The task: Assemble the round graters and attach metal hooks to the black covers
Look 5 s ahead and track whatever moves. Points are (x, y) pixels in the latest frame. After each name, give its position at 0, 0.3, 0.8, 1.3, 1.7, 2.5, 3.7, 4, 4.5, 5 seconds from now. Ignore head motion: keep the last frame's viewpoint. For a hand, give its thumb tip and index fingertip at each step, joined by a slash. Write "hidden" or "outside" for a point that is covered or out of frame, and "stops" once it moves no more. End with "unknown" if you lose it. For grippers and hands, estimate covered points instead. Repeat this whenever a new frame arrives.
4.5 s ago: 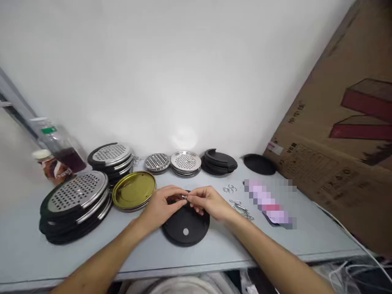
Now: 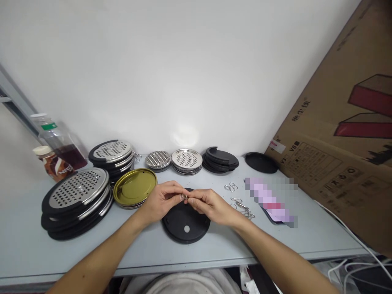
small metal hook with ring: (185, 197) (184, 197) (184, 198) (183, 197) (184, 197) (184, 197) (184, 187) (185, 189) (186, 194) (185, 188)
left hand: (185, 196)/(191, 196) (185, 195)/(188, 195) (185, 196)/(189, 196) (180, 195)/(186, 196) (185, 196)/(184, 195) (185, 197)/(186, 195) (180, 188)/(184, 185) (180, 192)/(186, 187) (185, 197)/(189, 195) (180, 189)/(185, 188)
right hand: (189, 200)/(191, 210) (189, 200)/(185, 207) (188, 202)/(187, 211) (184, 205)/(184, 208) (189, 201)/(186, 206) (193, 203)/(185, 198) (191, 191)/(189, 191) (190, 190)/(191, 196) (187, 199)/(181, 187) (193, 190)/(187, 189)

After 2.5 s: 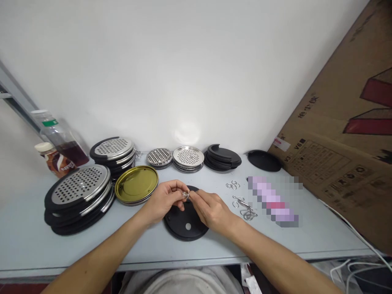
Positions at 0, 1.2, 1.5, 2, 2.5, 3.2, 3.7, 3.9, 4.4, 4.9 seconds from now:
round grater with black cover: (187, 216) (187, 216) (187, 216) (187, 216) (188, 215) (185, 228) stops
small metal hook with ring: (186, 194) (186, 185) (187, 187) (188, 192) (187, 186) (185, 193) stops
left hand: (187, 195)/(188, 192) (182, 185)/(186, 183) (182, 189)/(188, 184) (186, 195)/(191, 192) (182, 186)/(187, 186) (179, 193)/(186, 192) (179, 194)/(185, 195) (179, 194)/(187, 195) (179, 195)/(186, 196) (178, 196)/(183, 201)
right hand: (195, 200)/(187, 195) (193, 188)/(191, 189) (193, 188)/(193, 194) (189, 196)/(183, 185) (195, 188)/(189, 187) (194, 195)/(186, 195) (193, 196)/(184, 197) stops

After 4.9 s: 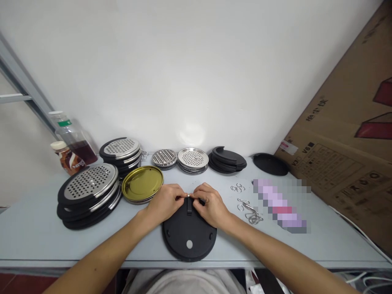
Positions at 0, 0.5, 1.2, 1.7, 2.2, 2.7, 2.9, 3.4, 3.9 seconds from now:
round grater with black cover: (189, 228) (189, 228) (189, 228) (189, 228) (189, 228) (189, 227) (189, 228) (188, 227) (198, 239)
small metal hook with ring: (189, 195) (190, 195) (192, 196) (192, 195) (195, 194) (196, 190) (196, 190) (191, 193) (194, 196)
left hand: (183, 196)/(187, 201) (184, 197)/(190, 200) (185, 197)/(193, 198) (185, 197)/(194, 198) (187, 195)/(195, 194) (188, 197)/(196, 197) (193, 204)/(199, 200) (188, 271)/(204, 224) (198, 262)/(211, 246)
right hand: (196, 199)/(188, 200) (198, 199)/(193, 204) (200, 199)/(196, 200) (201, 199)/(197, 199) (200, 196)/(195, 193) (200, 188)/(197, 184) (200, 187)/(196, 186) (193, 194)/(189, 191) (197, 195)/(194, 199)

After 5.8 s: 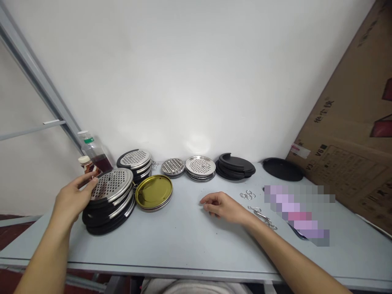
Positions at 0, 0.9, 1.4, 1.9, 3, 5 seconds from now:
gold round metal tray: (154, 191) (153, 189) (151, 188) (176, 186) (204, 218) (205, 217)
left hand: (98, 179)/(95, 174) (168, 195)/(168, 199) (163, 197)/(167, 198) (179, 200)/(184, 197) (197, 244)/(197, 198) (187, 186)/(185, 176)
right hand: (205, 206)/(201, 206) (201, 211)/(202, 190) (209, 237)/(207, 200) (215, 244)/(213, 193) (219, 248)/(211, 196) unknown

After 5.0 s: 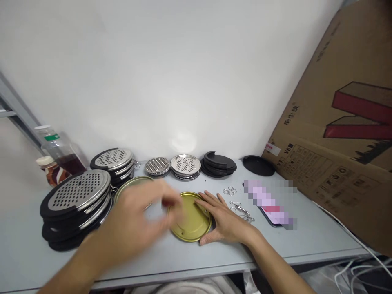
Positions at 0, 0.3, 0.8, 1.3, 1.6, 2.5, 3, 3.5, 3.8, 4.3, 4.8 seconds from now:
perforated steel grater disc: (157, 165) (159, 164) (159, 164) (182, 199) (191, 216) (189, 216) stops
left hand: (172, 188)/(170, 176) (167, 172)/(158, 163) (166, 170)/(156, 160) (183, 216)/(184, 188) (195, 244)/(201, 212) (180, 207)/(186, 200) (181, 213)/(187, 204) (178, 208)/(181, 199) (175, 203)/(181, 201) (173, 204)/(181, 204) (172, 205)/(180, 204)

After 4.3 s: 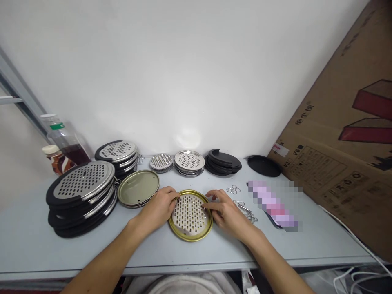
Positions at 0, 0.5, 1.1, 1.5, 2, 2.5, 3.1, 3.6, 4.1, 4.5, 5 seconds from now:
left hand: (176, 199)/(184, 200) (175, 200)/(182, 199) (174, 200)/(180, 202) (173, 201)/(181, 204) (173, 200)/(180, 200) (197, 221)/(206, 211) (199, 228)/(204, 208) (200, 227)/(203, 210) (201, 228)/(204, 210) (200, 228)/(203, 211) (186, 206)/(188, 190)
right hand: (215, 209)/(201, 208) (216, 210)/(202, 211) (216, 211)/(203, 215) (217, 213)/(202, 216) (217, 208)/(207, 206) (215, 209)/(207, 209) (212, 211)/(205, 212) (210, 216)/(202, 211) (212, 217)/(201, 212) (212, 217)/(202, 214) (207, 200)/(201, 187)

